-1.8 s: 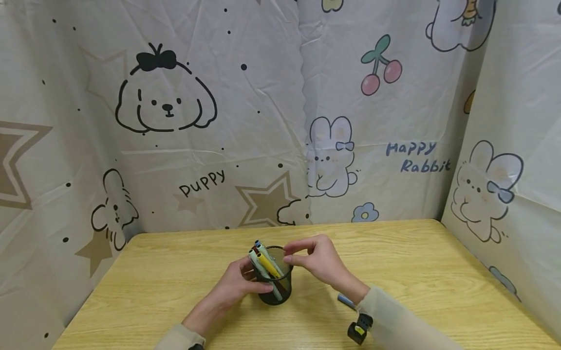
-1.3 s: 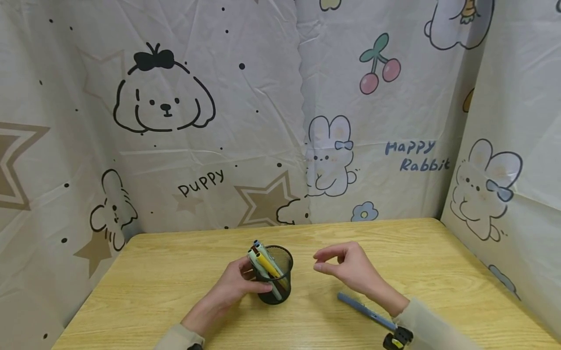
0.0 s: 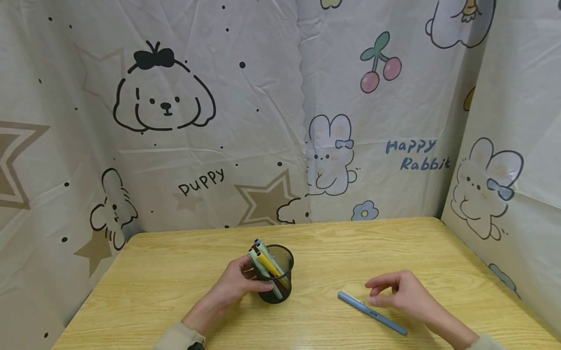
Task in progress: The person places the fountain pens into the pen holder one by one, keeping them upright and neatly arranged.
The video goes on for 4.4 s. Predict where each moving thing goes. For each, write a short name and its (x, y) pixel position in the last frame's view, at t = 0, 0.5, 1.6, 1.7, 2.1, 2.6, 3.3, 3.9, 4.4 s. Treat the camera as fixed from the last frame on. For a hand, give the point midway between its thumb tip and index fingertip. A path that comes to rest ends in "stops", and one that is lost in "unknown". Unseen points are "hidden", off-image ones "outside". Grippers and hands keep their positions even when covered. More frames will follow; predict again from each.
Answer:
right hand: (363, 289) (366, 303) (367, 309) stops

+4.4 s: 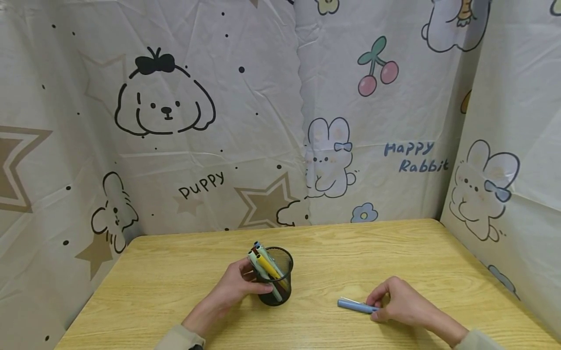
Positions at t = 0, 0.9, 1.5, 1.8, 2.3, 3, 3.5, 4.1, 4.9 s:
blue fountain pen: (372, 310) (361, 293) (349, 283) (341, 276) (329, 267) (315, 256) (303, 243) (290, 237) (283, 243)
right hand: (367, 310) (355, 292) (344, 281) (336, 274) (325, 267) (312, 257) (300, 247) (287, 239) (279, 242)

